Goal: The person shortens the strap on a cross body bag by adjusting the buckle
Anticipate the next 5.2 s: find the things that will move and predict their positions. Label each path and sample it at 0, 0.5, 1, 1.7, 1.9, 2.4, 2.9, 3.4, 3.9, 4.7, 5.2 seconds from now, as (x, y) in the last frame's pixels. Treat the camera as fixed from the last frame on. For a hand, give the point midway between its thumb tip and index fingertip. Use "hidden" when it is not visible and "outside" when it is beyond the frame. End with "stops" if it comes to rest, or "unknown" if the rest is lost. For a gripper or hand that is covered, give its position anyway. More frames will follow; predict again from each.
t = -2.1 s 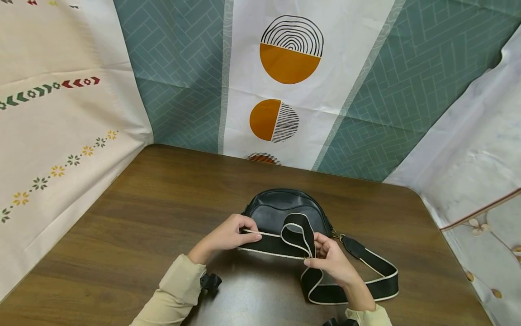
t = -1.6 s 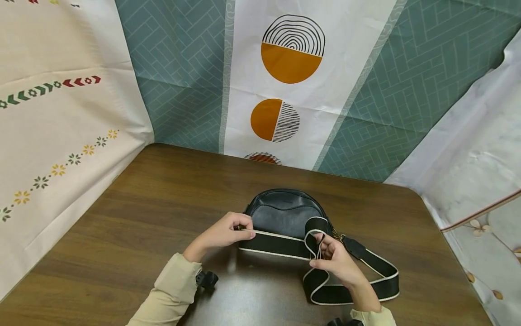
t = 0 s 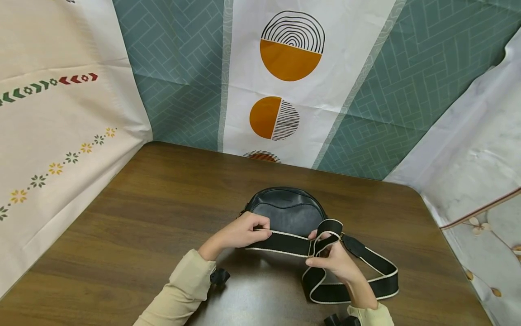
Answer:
black crossbody bag strap with white edges: (296, 245) (297, 243) (298, 243) (300, 247) (300, 247) (301, 245) (299, 243) (298, 241) (296, 240) (297, 235) (299, 237)
left hand: (262, 237) (250, 233) (238, 231) (262, 241) (265, 243) (257, 237) (243, 232) (233, 229) (230, 227) (235, 220) (243, 222)
right hand: (306, 251) (312, 249) (320, 251) (322, 251) (323, 251) (323, 251) (325, 250) (326, 250) (331, 250) (326, 248) (323, 245)

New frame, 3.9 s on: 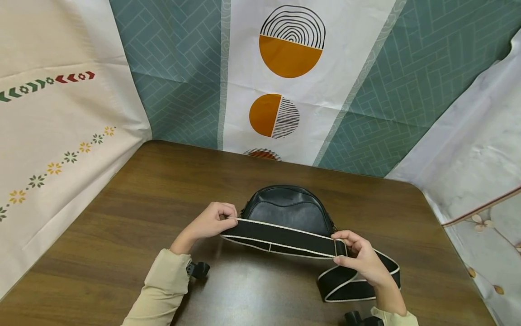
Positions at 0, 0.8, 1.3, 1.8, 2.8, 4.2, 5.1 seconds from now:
black crossbody bag strap with white edges: (296, 240) (297, 234) (299, 237) (300, 240) (306, 246) (306, 244) (302, 247)
left hand: (230, 227) (234, 219) (243, 222) (274, 234) (310, 250) (312, 247) (306, 250)
right hand: (331, 250) (327, 247) (324, 245) (318, 246) (315, 241) (313, 245) (311, 252)

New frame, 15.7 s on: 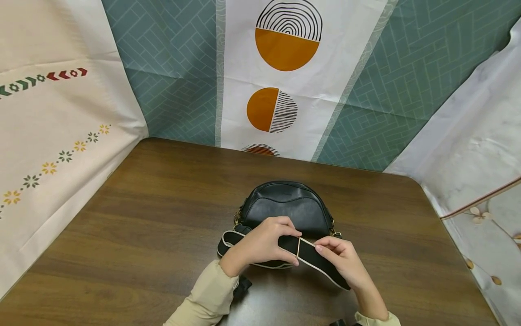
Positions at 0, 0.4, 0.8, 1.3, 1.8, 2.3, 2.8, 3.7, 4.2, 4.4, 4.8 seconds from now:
left hand: (299, 251) (298, 250) (300, 252) (305, 254) (305, 249) (307, 245) (299, 243) (271, 241) (264, 246) (262, 249) (258, 254)
right hand: (312, 249) (315, 252) (311, 249) (302, 248) (303, 251) (296, 247) (300, 245) (307, 249) (309, 249) stops

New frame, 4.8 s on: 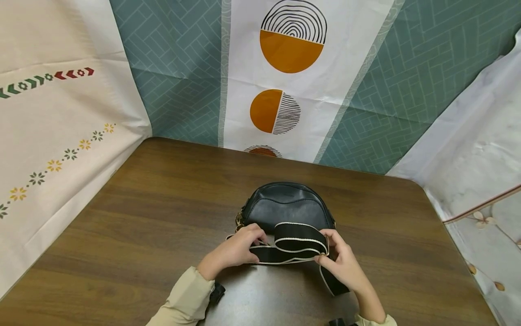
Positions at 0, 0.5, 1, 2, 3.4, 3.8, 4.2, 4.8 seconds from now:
black crossbody bag strap with white edges: (300, 244) (300, 244) (301, 245) (301, 246) (292, 248) stops
left hand: (260, 254) (254, 251) (262, 256) (271, 248) (238, 239) (227, 238) (216, 235) (220, 233)
right hand: (314, 249) (317, 247) (318, 251) (318, 252) (328, 256) (331, 255) (336, 257) (335, 254)

